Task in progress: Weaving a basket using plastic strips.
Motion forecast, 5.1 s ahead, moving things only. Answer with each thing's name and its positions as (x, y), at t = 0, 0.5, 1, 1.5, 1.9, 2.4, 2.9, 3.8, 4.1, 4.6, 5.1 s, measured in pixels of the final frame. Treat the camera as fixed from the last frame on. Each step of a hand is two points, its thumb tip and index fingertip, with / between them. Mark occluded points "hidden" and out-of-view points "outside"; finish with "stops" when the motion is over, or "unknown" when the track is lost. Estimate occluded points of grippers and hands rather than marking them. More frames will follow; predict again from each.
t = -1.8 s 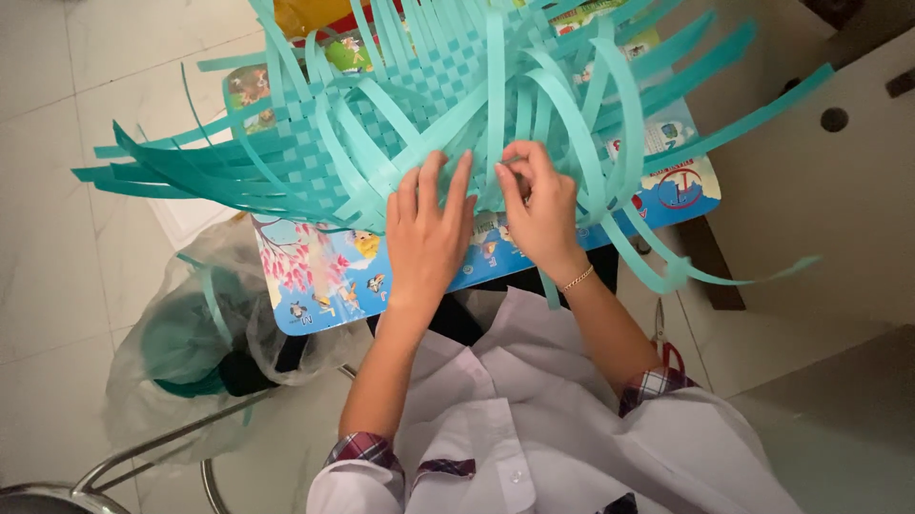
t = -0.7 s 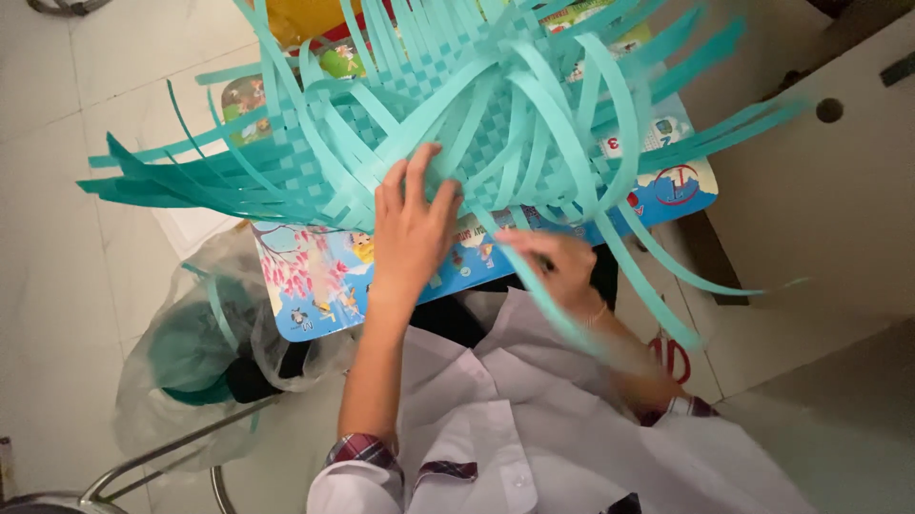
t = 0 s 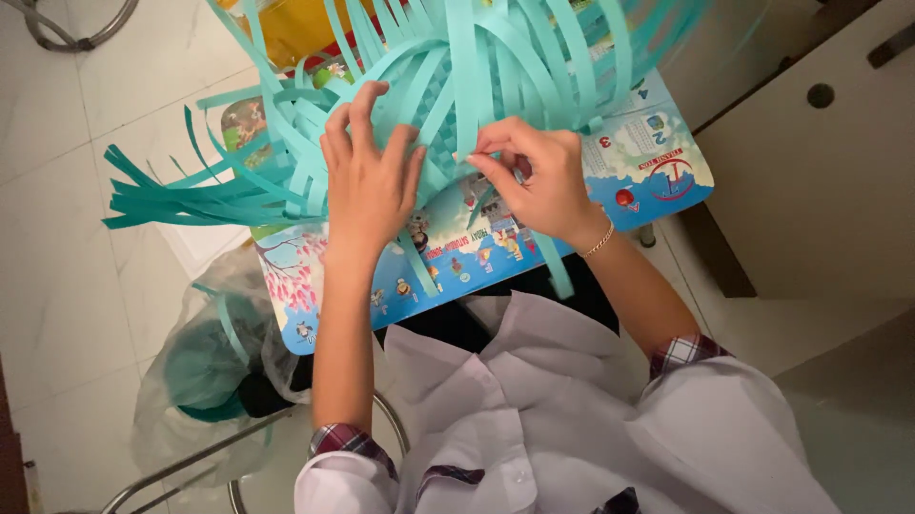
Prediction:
partly woven turquoise plastic-strip basket: (436, 103) (433, 115) (428, 117) (424, 120) (423, 121) (421, 123) (424, 122) (416, 135) (421, 136) (424, 136) (430, 132)
left hand: (418, 144)/(406, 142) (440, 162)/(437, 167) (453, 161)/(410, 125) (433, 167)/(441, 162) (443, 173)/(457, 181) (444, 170)/(461, 151) (424, 184)/(488, 196) (470, 192)/(429, 144) (458, 182)/(444, 146) (465, 194)/(443, 153) (473, 200)/(463, 179)
right hand: (467, 155)/(480, 153) (463, 139)/(470, 138) (476, 139)/(477, 134) (480, 119)/(484, 113) (480, 115)/(489, 117) (485, 109)/(475, 85) (487, 101)/(488, 102) (492, 172)/(491, 163) (503, 170)/(494, 163) (492, 172)/(500, 166) (501, 158)/(511, 148)

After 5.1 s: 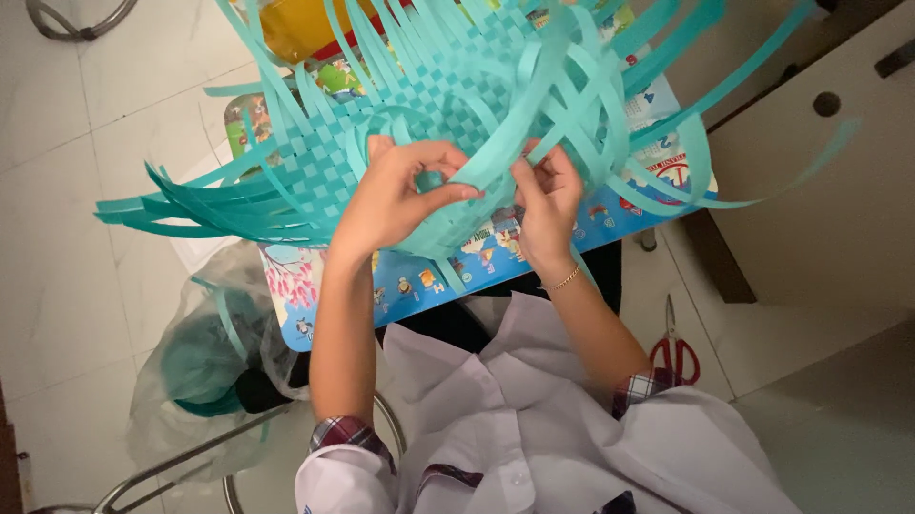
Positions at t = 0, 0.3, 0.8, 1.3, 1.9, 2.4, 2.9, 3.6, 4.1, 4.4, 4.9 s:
left hand: (484, 201)/(474, 180) (470, 180)/(452, 156) (475, 179)/(463, 164) (478, 199)/(469, 163) (462, 186)/(459, 146) (482, 207)/(464, 172) (480, 199)/(459, 172) (477, 165)/(478, 160) (473, 140)/(469, 130) (474, 146)/(457, 141) (472, 128)/(437, 147)
right hand: (511, 159)/(521, 149) (523, 166)/(523, 159) (493, 179)/(498, 170) (484, 180)/(497, 169) (490, 193)/(493, 186) (502, 184)/(505, 168) (503, 175)/(503, 183) (495, 165)/(497, 158) (528, 192)/(510, 200) (530, 210)/(500, 194) (508, 207)/(503, 190)

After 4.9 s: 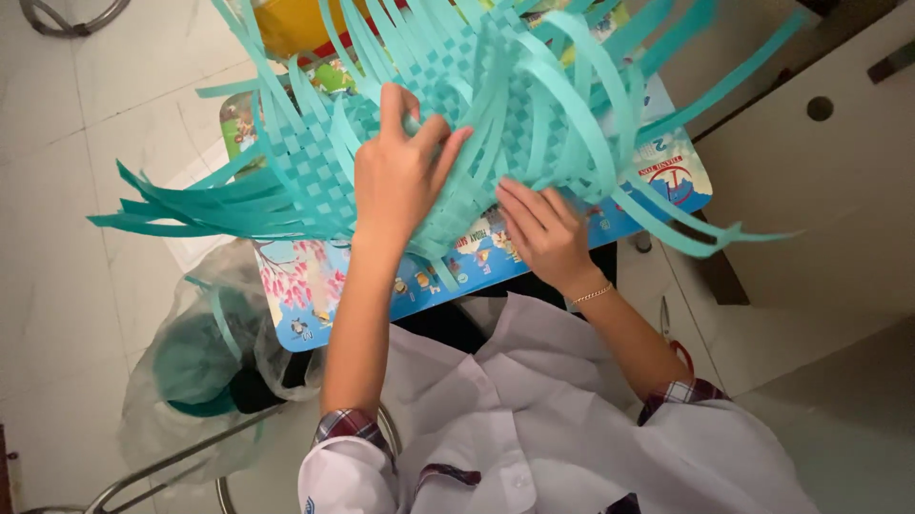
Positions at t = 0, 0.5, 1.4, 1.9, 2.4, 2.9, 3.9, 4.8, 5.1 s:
partly woven turquoise plastic-strip basket: (435, 123) (432, 124) (429, 127) (434, 122) (432, 124) (428, 123) (426, 123) (419, 123) (416, 120)
left hand: (467, 125)/(431, 144) (456, 120)/(426, 142) (465, 131)/(429, 147) (470, 150)/(442, 164) (475, 185)/(455, 192) (453, 151)/(435, 167) (467, 147)/(447, 169) (498, 116)/(459, 127) (514, 111)/(475, 124)
right hand: (503, 205)/(498, 189) (512, 220)/(490, 207) (490, 211)/(488, 195) (494, 182)/(472, 151) (493, 169)/(472, 140) (501, 208)/(476, 196) (508, 208)/(484, 195) (454, 236)/(434, 224) (473, 248)/(464, 229)

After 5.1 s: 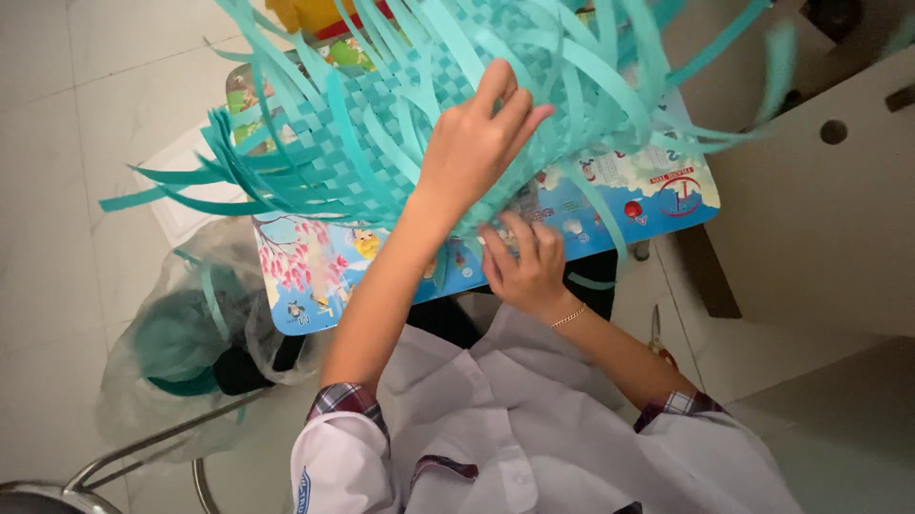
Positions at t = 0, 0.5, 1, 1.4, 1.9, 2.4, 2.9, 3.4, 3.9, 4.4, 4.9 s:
left hand: (549, 108)/(508, 117) (551, 113)/(513, 117) (571, 127)/(533, 126) (573, 129)/(536, 124) (576, 130)/(535, 132) (500, 124)/(589, 110) (468, 232)/(447, 201) (471, 229)/(451, 208) (469, 220)/(436, 175) (461, 226)/(447, 196) (470, 223)/(439, 185)
right hand: (489, 243)/(482, 224) (507, 211)/(506, 195) (519, 217)/(518, 205) (515, 213)/(490, 201) (516, 218)/(503, 201) (522, 207)/(526, 188) (518, 205)/(523, 187) (504, 205)/(510, 184) (488, 207)/(499, 172) (496, 204)/(509, 174) (504, 202)/(519, 171)

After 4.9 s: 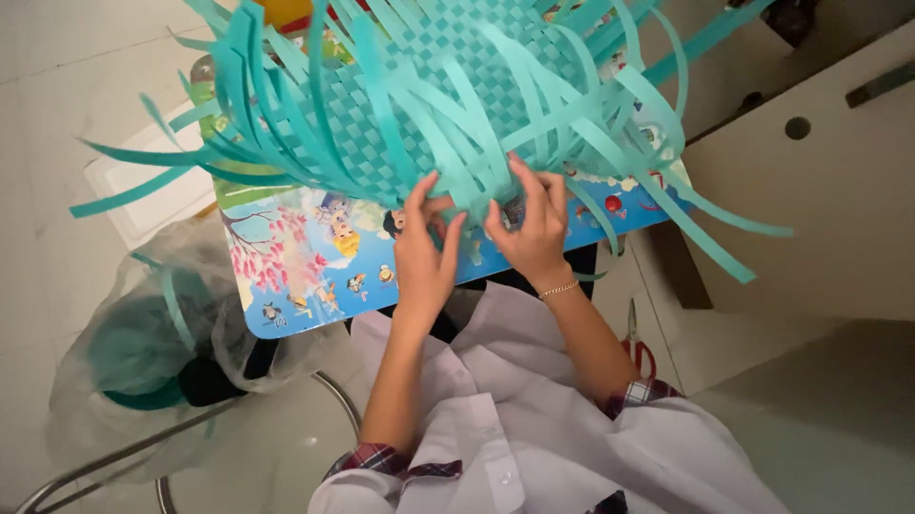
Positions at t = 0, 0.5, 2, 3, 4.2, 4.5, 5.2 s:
partly woven turquoise plastic-strip basket: (436, 106) (441, 94) (454, 92) (441, 84) (438, 83) (435, 82) (430, 80)
left hand: (461, 215)/(430, 176) (473, 214)/(442, 163) (339, 139)/(315, 103) (366, 158)/(311, 109) (392, 161)/(307, 104) (394, 164)/(302, 102) (427, 206)/(419, 185)
right hand: (495, 194)/(511, 161) (491, 193)/(516, 164) (528, 188)/(574, 141) (476, 212)/(522, 174) (481, 198)/(506, 182) (478, 202)/(485, 189) (479, 194)/(484, 186)

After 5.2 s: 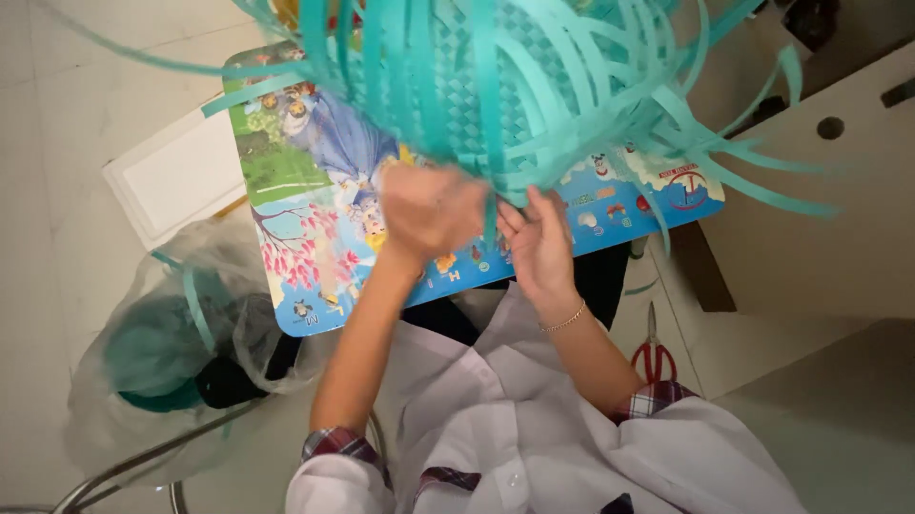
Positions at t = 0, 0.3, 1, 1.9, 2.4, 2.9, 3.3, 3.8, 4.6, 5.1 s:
partly woven turquoise plastic-strip basket: (483, 74) (489, 68) (506, 81) (515, 72) (516, 72) (515, 66) (493, 85) (465, 101) (452, 109) (450, 106)
left hand: (478, 200)/(474, 178) (517, 174)/(533, 143) (524, 191)/(571, 146) (513, 163)/(554, 131) (529, 172)/(537, 158) (563, 172)/(541, 147) (492, 191)/(471, 185) (447, 199)/(431, 203) (432, 199)/(419, 211) (439, 208)/(428, 210)
right hand: (530, 189)/(531, 181) (535, 194)/(528, 183) (529, 203)/(529, 198) (539, 184)/(536, 193) (531, 199)/(522, 200) (511, 220)/(516, 203) (542, 227)/(538, 208) (520, 229)/(515, 201) (512, 216)/(508, 194) (510, 211)/(507, 184)

